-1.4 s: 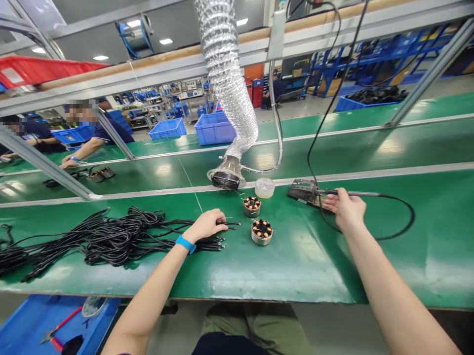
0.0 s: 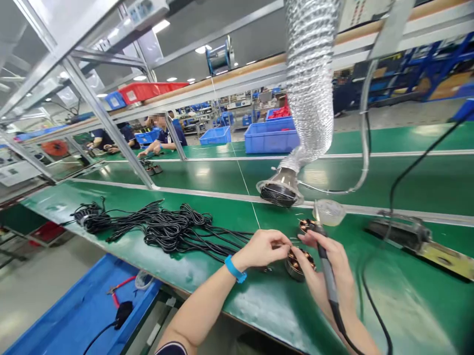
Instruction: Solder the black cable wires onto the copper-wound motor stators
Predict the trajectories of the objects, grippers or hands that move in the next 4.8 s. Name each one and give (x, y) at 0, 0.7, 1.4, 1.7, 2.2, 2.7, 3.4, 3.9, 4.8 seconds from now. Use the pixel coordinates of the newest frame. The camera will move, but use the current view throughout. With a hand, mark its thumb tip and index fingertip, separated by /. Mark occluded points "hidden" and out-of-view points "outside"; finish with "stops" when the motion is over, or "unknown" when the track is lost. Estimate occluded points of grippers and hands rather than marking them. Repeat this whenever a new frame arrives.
gray-handled soldering iron: (326, 266) (318, 263) (368, 279) (355, 269) (347, 265) (348, 267) (349, 267) (348, 266) (305, 245)
thin silver solder wire: (236, 156) (239, 161) (241, 153) (243, 155) (244, 156) (244, 157) (244, 159) stops
black cable: (226, 235) (233, 234) (235, 233) stops
left hand: (287, 250)/(290, 252) (291, 251)/(288, 256) (286, 238)/(283, 244) (286, 239)/(283, 245) (287, 239)/(284, 245) (288, 239)/(285, 245) (287, 239)/(284, 245) (287, 240)/(285, 245) (284, 244)/(284, 250)
right hand: (296, 248)/(307, 232) (300, 250)/(298, 239) (335, 265)/(320, 263) (325, 264)/(314, 263) (323, 265)/(311, 266) (326, 268)/(313, 267) (330, 270)/(317, 268) (329, 269)/(316, 267) (294, 247)/(288, 230)

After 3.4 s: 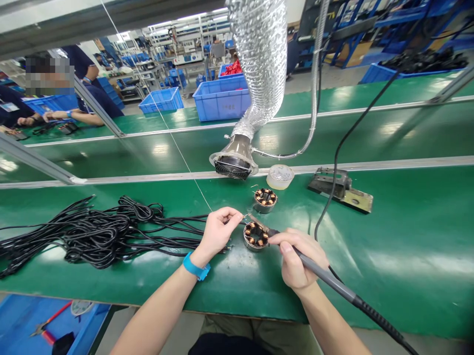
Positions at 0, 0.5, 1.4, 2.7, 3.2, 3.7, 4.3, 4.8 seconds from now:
gray-handled soldering iron: (307, 261) (306, 262) (260, 232) (303, 265) (313, 263) (288, 249) (264, 236) (262, 241)
thin silver solder wire: (163, 118) (163, 120) (167, 122) (170, 127) stops
left hand: (244, 215)/(242, 221) (244, 216)/(242, 221) (241, 222)/(241, 227) (244, 219)/(241, 227) (243, 219)/(239, 228) (242, 219)/(239, 227) (243, 220)/(238, 230) (240, 224)/(239, 233)
right hand: (283, 243)/(272, 243) (283, 242)/(271, 242) (250, 223)/(242, 209) (281, 244)/(268, 248) (293, 241)/(276, 247) unknown

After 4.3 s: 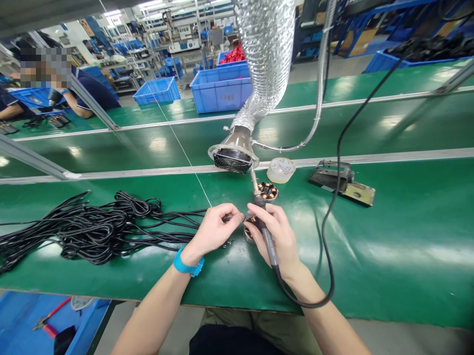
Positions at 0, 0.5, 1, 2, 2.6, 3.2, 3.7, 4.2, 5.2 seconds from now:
gray-handled soldering iron: (266, 231) (263, 236) (271, 240) hidden (300, 277) (309, 275) stops
thin silver solder wire: (167, 118) (166, 116) (156, 117) (163, 125) (164, 129) (165, 129) (166, 129) (163, 124) (149, 97)
right hand: (253, 224)/(250, 206) (253, 226)/(246, 214) (257, 230)/(255, 220) unknown

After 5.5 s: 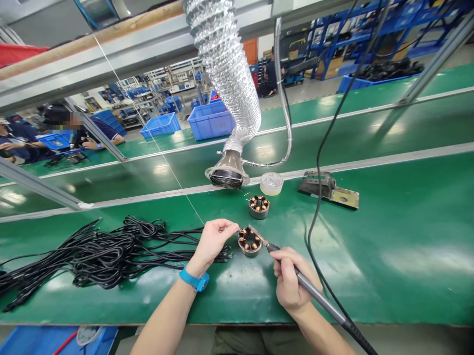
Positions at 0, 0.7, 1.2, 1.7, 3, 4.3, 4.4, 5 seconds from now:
gray-handled soldering iron: (290, 251) (277, 215) (271, 223) (274, 234) (276, 239) (268, 221) (267, 218) (256, 227)
copper-wound motor stator: (250, 242) (255, 267) (257, 276) stops
copper-wound motor stator: (258, 206) (259, 206) (256, 216) (257, 230) (258, 231) (248, 230) (247, 229) (246, 225)
thin silver solder wire: (156, 141) (164, 146) (154, 145) (174, 145) (159, 149) (164, 143) (166, 141) (161, 141)
black cable: (185, 232) (180, 262) (213, 266) stops
black cable: hidden (179, 240) (179, 240) (179, 240) (166, 249) (173, 237) (171, 238) (181, 236)
left hand: (239, 225)/(239, 231) (249, 234)/(255, 245) (236, 211)/(236, 220) (246, 228)/(245, 226) (215, 240)/(215, 242) (238, 223)/(240, 219) (241, 220)/(243, 215) (240, 223)/(240, 223)

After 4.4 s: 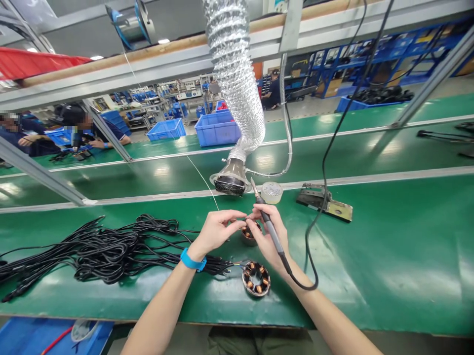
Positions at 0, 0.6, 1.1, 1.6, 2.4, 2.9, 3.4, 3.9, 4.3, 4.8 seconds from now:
gray-handled soldering iron: (268, 223) (257, 231) (259, 231) (255, 228) (276, 238) (278, 237) (278, 237) stops
thin silver solder wire: (181, 148) (176, 148) (189, 151) (171, 149) (171, 141) stops
left hand: (244, 224)/(245, 219) (241, 227)/(242, 228) (240, 227)/(239, 231) (238, 218)/(237, 222) (237, 214)/(237, 219) stops
right hand: (252, 220)/(255, 207) (245, 226)/(244, 213) (248, 223)/(245, 215) (247, 222)/(242, 211) (258, 226)/(251, 229) (261, 226)/(254, 229) stops

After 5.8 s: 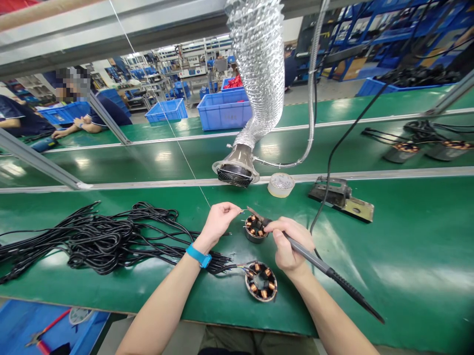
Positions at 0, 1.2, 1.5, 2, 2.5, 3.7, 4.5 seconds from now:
gray-handled soldering iron: (296, 246) (261, 224) (257, 228) (261, 227) (298, 242) (302, 253) (297, 251)
thin silver solder wire: (167, 118) (169, 123) (171, 129) (170, 119) (168, 116) (168, 119) (168, 120)
left hand: (243, 209)/(242, 214) (244, 214)/(241, 220) (243, 218)/(242, 223) (244, 216)/(238, 222) (240, 221)/(235, 226) stops
right hand: (276, 230)/(267, 233) (251, 218)/(245, 203) (251, 219)/(242, 208) (252, 221)/(246, 209) (276, 224)/(267, 224) (278, 234)/(267, 241) (274, 230)/(262, 232)

